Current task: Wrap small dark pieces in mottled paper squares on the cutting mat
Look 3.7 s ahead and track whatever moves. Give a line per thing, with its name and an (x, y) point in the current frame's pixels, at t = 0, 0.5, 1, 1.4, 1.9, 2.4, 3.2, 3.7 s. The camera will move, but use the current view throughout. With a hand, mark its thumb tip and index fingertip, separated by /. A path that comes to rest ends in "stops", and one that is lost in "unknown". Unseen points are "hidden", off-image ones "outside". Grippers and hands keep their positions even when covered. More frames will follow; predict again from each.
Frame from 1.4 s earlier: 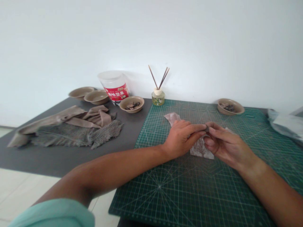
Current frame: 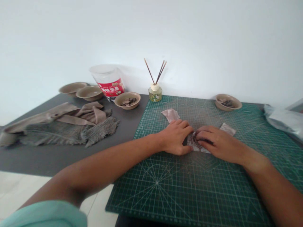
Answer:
left hand: (193, 150)/(192, 135) (186, 149)/(188, 136) (188, 149)/(188, 136) stops
right hand: (199, 142)/(195, 144) (198, 144)/(194, 146) (198, 141)/(195, 143) (197, 140)/(195, 142) (197, 142)/(194, 145) (197, 143)/(195, 146) (200, 141)/(198, 145) (200, 146)/(197, 151)

